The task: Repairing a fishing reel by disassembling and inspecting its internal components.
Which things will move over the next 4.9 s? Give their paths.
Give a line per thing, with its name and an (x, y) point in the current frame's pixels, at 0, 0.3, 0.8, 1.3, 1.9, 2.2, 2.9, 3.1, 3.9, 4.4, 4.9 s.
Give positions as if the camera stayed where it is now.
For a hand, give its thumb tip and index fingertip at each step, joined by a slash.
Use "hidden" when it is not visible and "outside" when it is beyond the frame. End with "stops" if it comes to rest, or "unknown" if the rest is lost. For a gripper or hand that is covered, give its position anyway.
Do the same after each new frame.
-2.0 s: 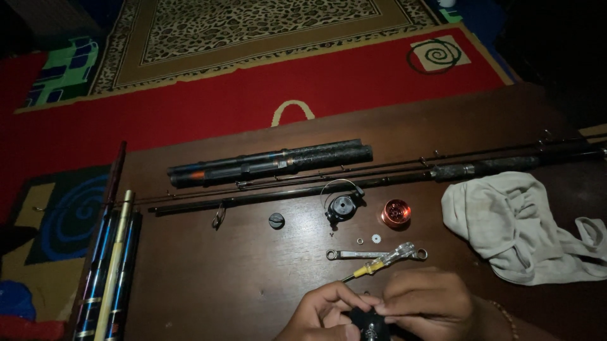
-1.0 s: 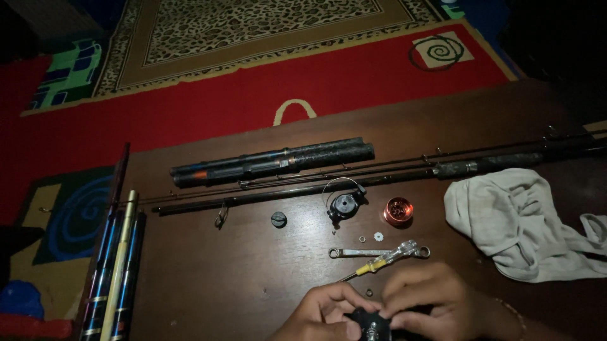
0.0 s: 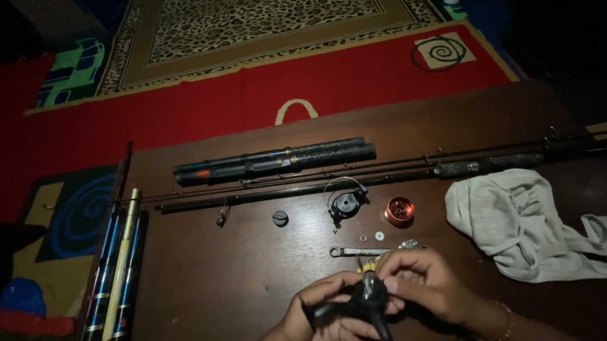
black fishing reel body: (368, 298) (365, 282) (359, 290) (360, 288) (360, 287) (358, 292) (361, 301) (361, 301) (366, 316) stops
left hand: (338, 284)/(372, 285) (353, 310)/(356, 265) (344, 299)/(345, 277) (343, 293)/(344, 287) (345, 296)/(343, 285) (341, 296)/(344, 288) (340, 300)/(345, 290) (341, 301)/(347, 289) (346, 312)/(358, 295) (349, 317)/(360, 295) (348, 316)/(354, 305)
right hand: (390, 285)/(384, 289) (390, 270)/(384, 278) (386, 290)/(380, 289) (381, 296)/(390, 295) (381, 299)/(385, 294) (381, 303)/(371, 285) (386, 307)/(374, 291) (387, 307)/(375, 289) (391, 324)/(386, 304) (390, 332)/(384, 316) outside/(383, 304)

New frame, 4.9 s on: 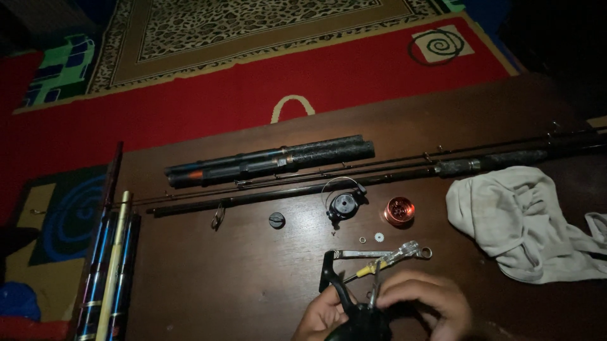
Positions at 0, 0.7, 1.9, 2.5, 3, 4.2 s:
black fishing reel body: (365, 322) (367, 322) (370, 322) (364, 322) (310, 267) (282, 242)
yellow and clear screwdriver: (381, 263) (381, 263) (381, 263) (381, 263) (370, 268) (334, 244)
left hand: (347, 317)/(353, 306) (350, 323)/(359, 305) (353, 319)/(364, 291) (348, 318)/(351, 301) (308, 274)/(304, 251) (264, 233)/(282, 222)
right hand: outside/(383, 306) (421, 337)/(385, 309) (401, 335)/(386, 310) (384, 338)/(381, 309) (381, 271)/(369, 256) (343, 232)/(334, 228)

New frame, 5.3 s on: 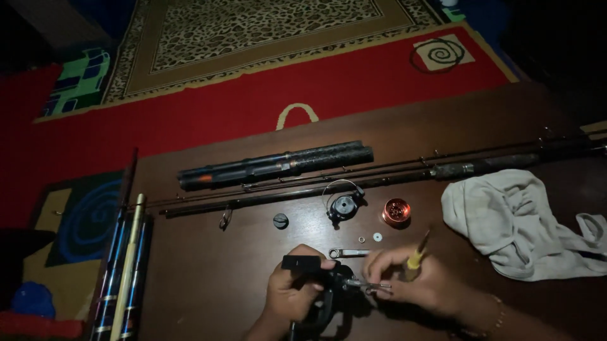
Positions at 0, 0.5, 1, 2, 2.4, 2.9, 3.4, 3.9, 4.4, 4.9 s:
black fishing reel body: (332, 283) (335, 284) (335, 287) (340, 285) (339, 284) (341, 286) (341, 286) (343, 284) (327, 264) (311, 252)
yellow and clear screwdriver: (414, 263) (412, 266) (408, 265) (402, 261) (403, 263) (405, 265) (403, 266) (405, 264) (403, 242) (393, 249)
left hand: (326, 280)/(331, 263) (333, 283)/(334, 269) (336, 286)/(339, 273) (340, 283)/(341, 273) (339, 283)/(339, 271) (341, 283)/(342, 274) (340, 286)/(341, 276) (340, 282)/(344, 269) (325, 262)/(332, 251) (306, 239)/(314, 228)
right hand: (382, 293)/(378, 288) (373, 297)/(373, 292) (372, 297)/(372, 291) (376, 292)/(379, 293) (375, 292)/(375, 289) (377, 294)/(379, 290) (376, 298)/(380, 290) (377, 292)/(380, 286) (404, 261)/(382, 233) (407, 260)/(407, 248)

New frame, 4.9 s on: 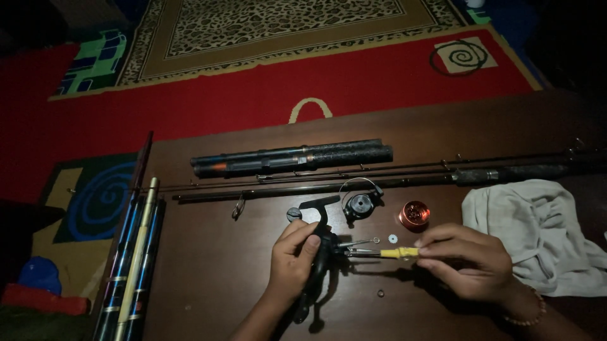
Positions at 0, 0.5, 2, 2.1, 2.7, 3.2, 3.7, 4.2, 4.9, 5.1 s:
black fishing reel body: (323, 250) (323, 249) (328, 259) (332, 263) (328, 264) (310, 256) (335, 273) (335, 273) (355, 291) (355, 292)
yellow and clear screwdriver: (408, 252) (413, 252) (387, 265) (386, 267) (387, 268) (414, 247) (384, 291) (389, 256) (380, 279) (378, 278)
left hand: (319, 237)/(327, 226) (319, 237)/(326, 226) (315, 238)/(331, 237) (317, 243)/(336, 245) (310, 244)/(335, 249) (295, 238)/(313, 242) (319, 254)/(339, 257) (325, 258)/(340, 253) (344, 267)/(360, 268) (343, 267)/(361, 272)
right hand: (421, 264)/(423, 252) (428, 262)/(429, 253) (397, 277)/(401, 268) (396, 280)/(403, 273) (408, 278)/(398, 261) (431, 257)/(412, 239) (393, 288)/(377, 280) (384, 282)/(373, 274) (375, 301)/(380, 297) (376, 303)/(373, 297)

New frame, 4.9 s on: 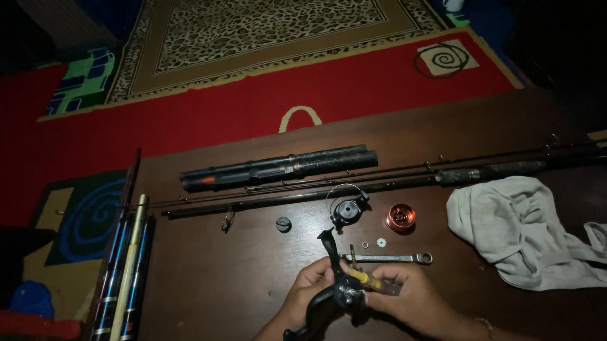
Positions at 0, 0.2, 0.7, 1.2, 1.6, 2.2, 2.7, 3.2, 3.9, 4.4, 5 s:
black fishing reel body: (345, 294) (344, 295) (340, 298) (342, 305) (346, 309) (349, 310) (339, 296) (326, 287) (321, 273) (319, 271) (297, 251)
yellow and clear screwdriver: (369, 280) (367, 280) (382, 248) (391, 249) (393, 251) (388, 270) (377, 283) (364, 299) (400, 275) (407, 275) (373, 267)
left hand: (332, 270)/(349, 270) (331, 270)/(349, 275) (331, 273)/(346, 280) (332, 279)/(349, 288) (340, 283)/(354, 296) (341, 282)/(357, 296) (331, 271)/(350, 273) (316, 264)/(332, 271) (308, 256)/(326, 257) (304, 256)/(322, 255) (281, 232)/(301, 236)
right hand: (365, 302)/(370, 299) (366, 305)/(363, 299) (404, 255)/(398, 236) (410, 239)/(398, 207) (410, 241)/(399, 207) (403, 261)/(392, 225) (393, 277)/(389, 258) (372, 309)/(378, 293) (416, 284)/(408, 264) (422, 285)/(415, 267) (385, 274)/(379, 267)

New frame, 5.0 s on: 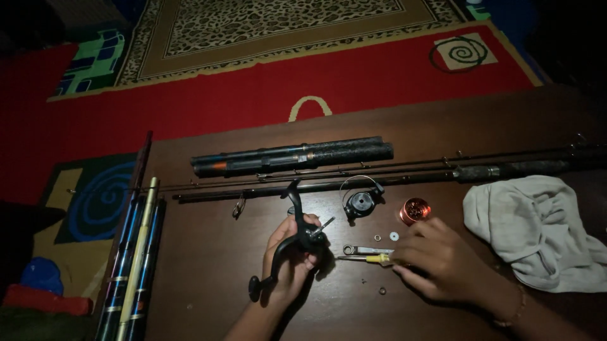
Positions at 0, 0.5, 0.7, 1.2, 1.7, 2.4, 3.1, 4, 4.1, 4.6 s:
black fishing reel body: (309, 239) (318, 247) (324, 253) (342, 270) (348, 276) (356, 285) (355, 281) stops
yellow and clear screwdriver: (384, 259) (370, 259) stops
left hand: (293, 219)/(313, 224) (307, 230)/(323, 233) (310, 234)/(330, 237) (333, 258)/(346, 252) (339, 271)/(350, 255) (348, 285)/(354, 269) (349, 278)/(353, 263) (343, 273)/(347, 254) stops
right hand: (397, 266)/(391, 258) (366, 282)/(362, 277) (368, 286)/(364, 280) (377, 285)/(372, 282) (379, 287)/(373, 285) (385, 292)/(371, 284) (382, 282)/(373, 278) (380, 284)/(371, 276) (378, 284)/(370, 277) (380, 288)/(377, 280)

